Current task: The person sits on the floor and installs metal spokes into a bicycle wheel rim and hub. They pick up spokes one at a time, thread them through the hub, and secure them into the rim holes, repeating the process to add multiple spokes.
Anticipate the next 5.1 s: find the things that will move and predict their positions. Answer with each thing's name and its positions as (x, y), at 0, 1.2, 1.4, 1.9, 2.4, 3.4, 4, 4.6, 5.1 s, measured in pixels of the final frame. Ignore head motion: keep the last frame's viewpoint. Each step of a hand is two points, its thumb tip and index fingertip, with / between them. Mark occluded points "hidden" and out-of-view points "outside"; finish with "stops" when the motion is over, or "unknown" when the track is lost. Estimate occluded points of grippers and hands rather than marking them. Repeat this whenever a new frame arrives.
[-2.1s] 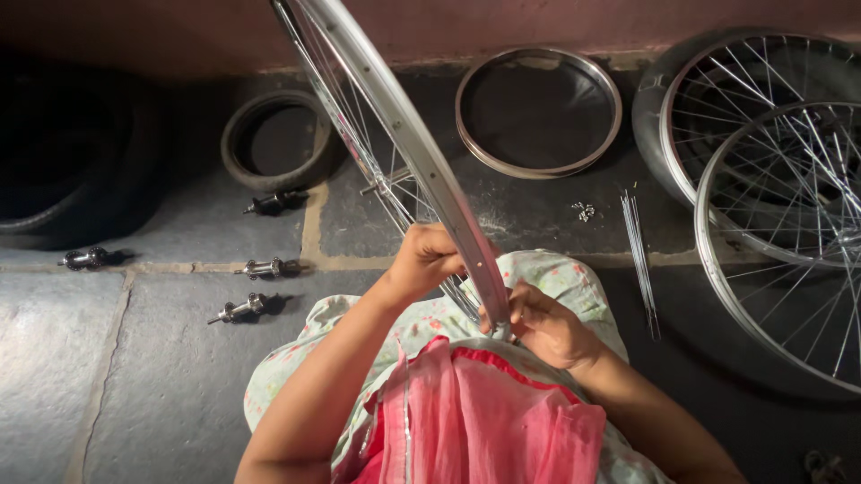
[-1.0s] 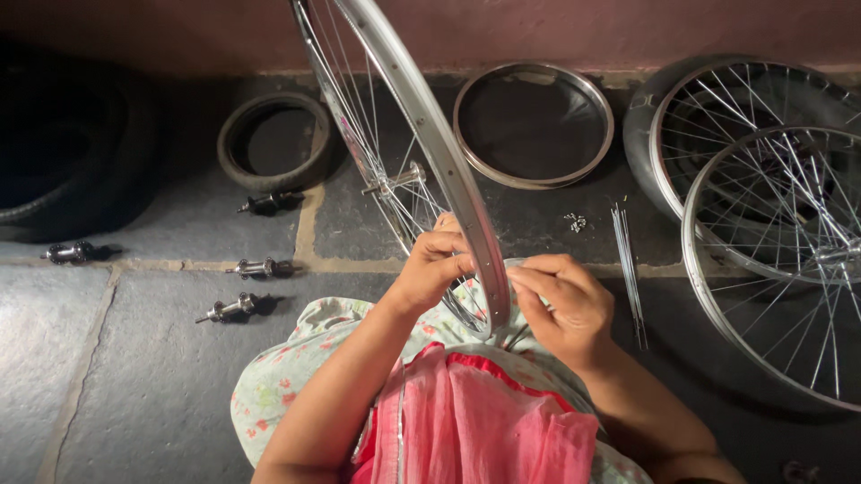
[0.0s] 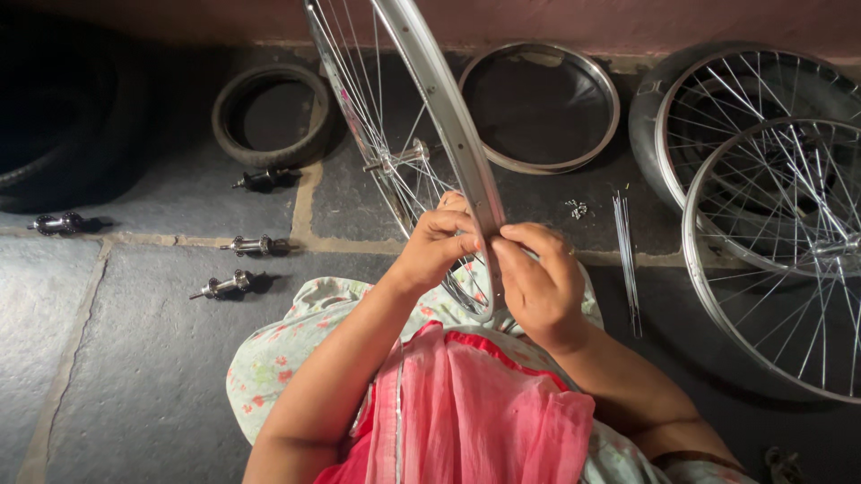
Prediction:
partly laced silver bicycle wheel: (404, 156) (399, 158) (401, 160) (402, 160) (399, 158) (395, 161) (396, 161) (396, 153) (386, 151)
left hand: (483, 249)/(485, 243) (488, 245)/(493, 241) (489, 239)/(499, 244) (473, 247)/(486, 246) (475, 246)/(484, 240) (451, 223)/(448, 218) (443, 216)/(462, 200) (395, 170)/(398, 158) (394, 113)/(405, 115)
right hand: (500, 248)/(500, 241) (506, 263)/(498, 253) (513, 277)/(526, 250) (501, 296)/(515, 260) (495, 297)/(504, 262) (495, 299)/(492, 266) (490, 301)/(489, 268) (491, 305)/(487, 273) (488, 303)/(476, 269)

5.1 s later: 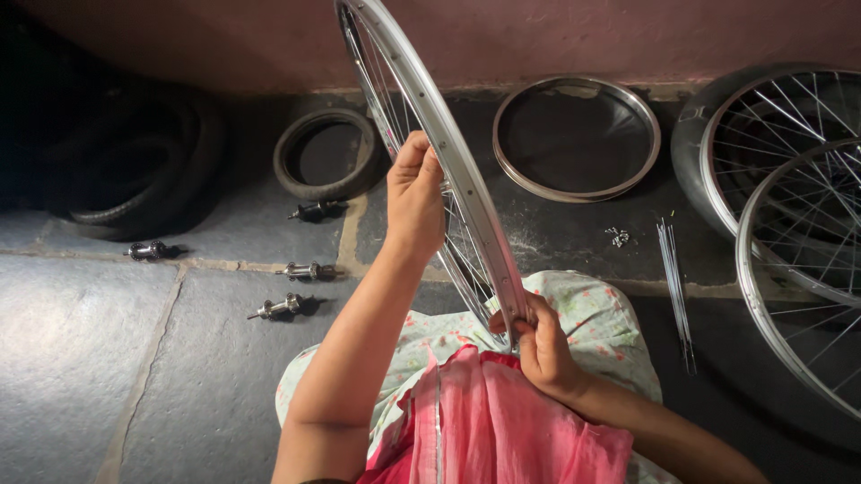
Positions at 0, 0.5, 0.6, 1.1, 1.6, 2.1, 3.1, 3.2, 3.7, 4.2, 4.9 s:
partly laced silver bicycle wheel: (430, 181) (421, 176) (400, 177) (399, 192) (383, 197) (384, 189) (339, 200) (339, 200) (348, 197) (348, 191) (383, 195)
thin metal spoke: hidden hidden hidden hidden hidden (671, 269) (464, 227) (463, 226) (436, 216) (386, 198) (350, 177)
left hand: (439, 148)/(449, 149) (419, 208)/(372, 150) (405, 226)/(343, 163) (342, 310)/(337, 264) (341, 341)/(291, 329) (272, 262)/(245, 229) (218, 298)/(194, 278) (218, 300)/(196, 279) (240, 303)/(208, 284) (257, 304)/(224, 284) (291, 284)/(311, 274)
right hand: (529, 327)/(516, 292) (442, 342)/(433, 294) (428, 362)/(412, 316) (665, 311)/(690, 303) (683, 333)/(686, 336) (726, 308)/(726, 309) (537, 247)/(538, 247) (534, 247)/(533, 246) (508, 235)/(508, 236) (460, 218)/(458, 218) (409, 204)/(421, 179)

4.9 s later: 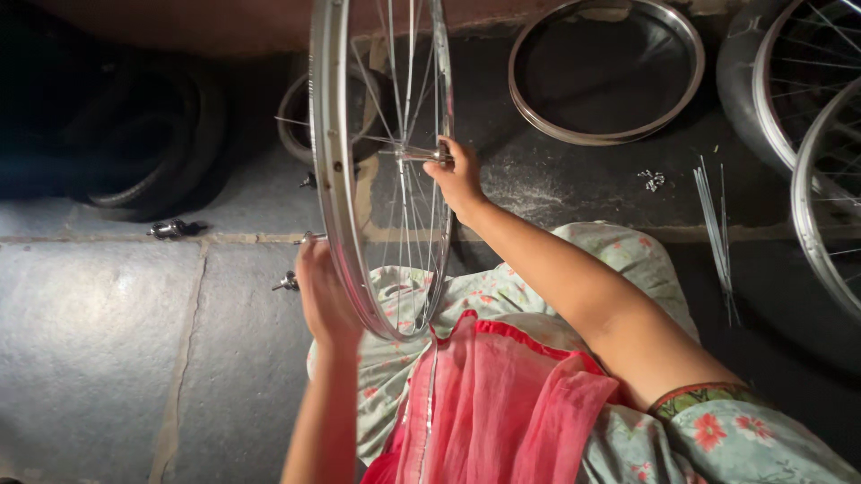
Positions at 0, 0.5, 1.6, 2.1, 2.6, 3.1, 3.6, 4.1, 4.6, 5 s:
partly laced silver bicycle wheel: (393, 153) (379, 156) (364, 161) (358, 162) (357, 168) (368, 166) (363, 153) (407, 128) (363, 124) (362, 118)
thin metal spoke: (357, 136) (348, 153) (327, 121) (340, 195) (356, 227) (367, 239) hidden hidden hidden hidden
left hand: (307, 254)/(326, 243) (285, 134)/(291, 129) (292, 87)/(304, 83) (315, 220)/(323, 209) (330, 318)/(308, 260) (396, 331)/(369, 300) (371, 329)/(370, 313) (355, 302)/(334, 264) (314, 270)/(293, 244) (326, 263)/(306, 236)
right hand: (421, 160)/(432, 131) (413, 167)/(424, 132) (403, 176)/(413, 139) (400, 170)/(389, 135) (414, 170)/(403, 163) (425, 186)/(418, 185) (414, 184)/(411, 176) (631, 175)/(633, 164) (651, 197)/(659, 188) (657, 192)/(662, 191)

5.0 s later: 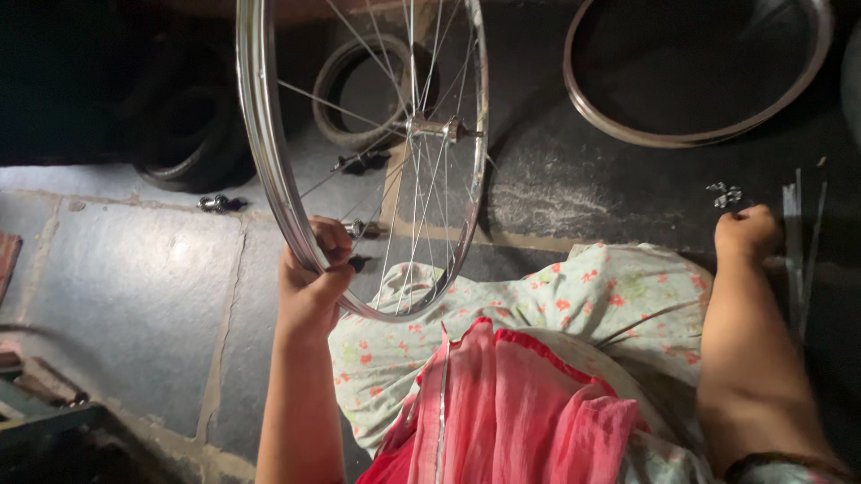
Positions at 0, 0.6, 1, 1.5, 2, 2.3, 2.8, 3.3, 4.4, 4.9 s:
partly laced silver bicycle wheel: (390, 129) (430, 120) (437, 163) (454, 166) (449, 174) (447, 178) (436, 195) stops
small metal spoke nipple: hidden hidden hidden hidden hidden (565, 303) (517, 264) (497, 270) hidden hidden
left hand: (346, 275)/(328, 250) (469, 208)/(459, 182) (535, 255)/(513, 216) (510, 247)/(519, 244) (516, 257)/(525, 254) (517, 244)/(525, 242) (519, 245)/(525, 240) (509, 239)/(521, 232) (503, 240)/(519, 225) (500, 233)/(511, 223)
right hand: (733, 204)/(740, 203) (514, 310)/(515, 305) (512, 351)/(510, 344) (538, 369)/(530, 359) (538, 380)/(532, 369) (576, 333)/(577, 326) (523, 284)/(512, 274) (508, 283)/(498, 280) (525, 292)/(520, 268) (511, 272)/(499, 269)

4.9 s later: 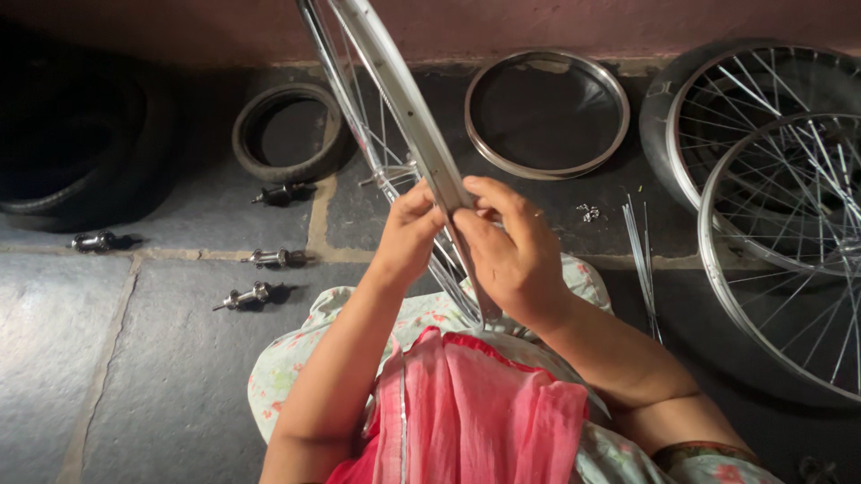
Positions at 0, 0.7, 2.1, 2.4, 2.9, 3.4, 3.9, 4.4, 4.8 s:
left hand: (448, 211)/(455, 204) (455, 220)/(458, 216) (447, 221)/(454, 219) (457, 224)/(457, 221) (449, 225)/(456, 219) (448, 212)/(464, 220) (447, 215)/(462, 216) stops
right hand: (468, 222)/(462, 212) (465, 239)/(463, 226) (464, 231)/(450, 214) (469, 237)/(454, 224) (466, 233)/(451, 218) (482, 249)/(486, 216) (483, 281)/(483, 249) stops

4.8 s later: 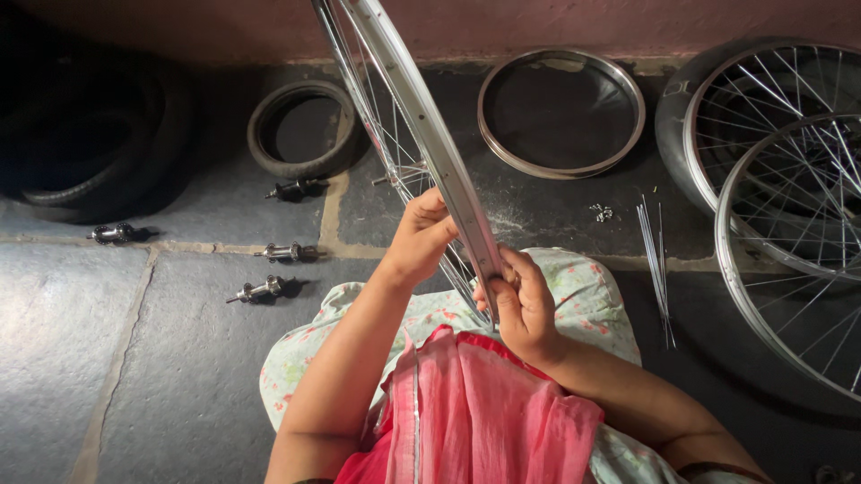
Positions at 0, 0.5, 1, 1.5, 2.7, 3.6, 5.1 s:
partly laced silver bicycle wheel: (409, 167) (412, 169) (408, 171) (401, 168) (390, 168) (338, 179) (309, 177)
left hand: (463, 217)/(472, 210) (464, 217)/(476, 214) (435, 188)/(431, 180) (393, 164)/(407, 127) (332, 275)/(320, 220) (273, 337)/(255, 295) (235, 337)/(204, 287)
right hand: (499, 283)/(499, 250) (498, 286)/(497, 249) (496, 290)/(494, 256) (475, 279)/(476, 239) (409, 310)/(368, 309) (670, 297)/(672, 300) (489, 171)/(470, 171)

